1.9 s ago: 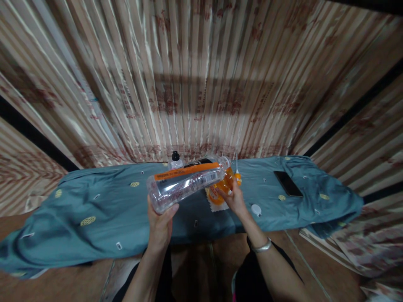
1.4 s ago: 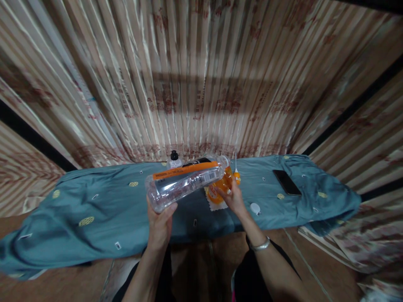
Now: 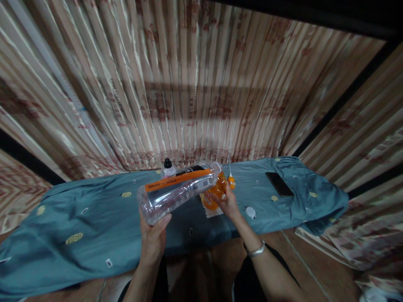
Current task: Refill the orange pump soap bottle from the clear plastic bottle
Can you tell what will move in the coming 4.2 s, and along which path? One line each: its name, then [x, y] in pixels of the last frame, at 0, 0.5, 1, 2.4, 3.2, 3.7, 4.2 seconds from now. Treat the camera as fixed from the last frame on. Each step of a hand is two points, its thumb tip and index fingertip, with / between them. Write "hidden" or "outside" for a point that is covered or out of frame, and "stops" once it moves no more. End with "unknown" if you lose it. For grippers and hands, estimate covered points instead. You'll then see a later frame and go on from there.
left hand: [170, 211]/[152, 193] [171, 211]/[151, 192] [171, 211]/[152, 192] [171, 211]/[152, 192] [171, 210]/[152, 192] [171, 209]/[146, 192] [169, 209]/[143, 191]

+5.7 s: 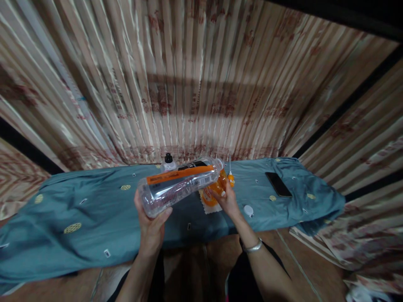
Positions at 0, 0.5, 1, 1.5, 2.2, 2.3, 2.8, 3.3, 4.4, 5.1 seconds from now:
clear plastic bottle with orange label: hidden [181, 185] [183, 186] [184, 187] [183, 189] [182, 189] [183, 187] [182, 187] [179, 194] [180, 194]

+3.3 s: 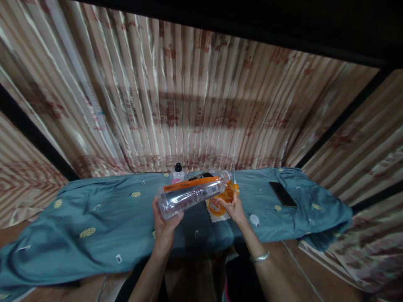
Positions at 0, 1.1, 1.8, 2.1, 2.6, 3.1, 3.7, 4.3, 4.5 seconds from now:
left hand: [181, 211]/[161, 194] [181, 214]/[168, 199] [182, 214]/[162, 197] [182, 214]/[161, 197] [181, 215]/[160, 197] [181, 215]/[160, 196] [180, 215]/[164, 197] [182, 217]/[166, 201] [180, 218]/[168, 203]

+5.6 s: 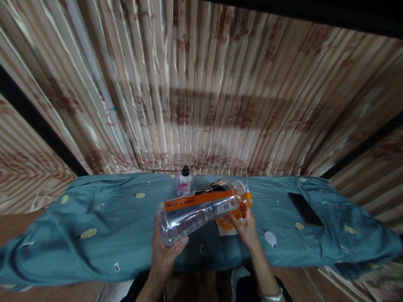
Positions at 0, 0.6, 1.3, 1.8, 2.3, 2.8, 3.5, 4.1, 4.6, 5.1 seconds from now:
left hand: [183, 232]/[171, 211] [182, 232]/[170, 210] [185, 230]/[172, 208] [183, 230]/[167, 204] [183, 229]/[164, 204] stops

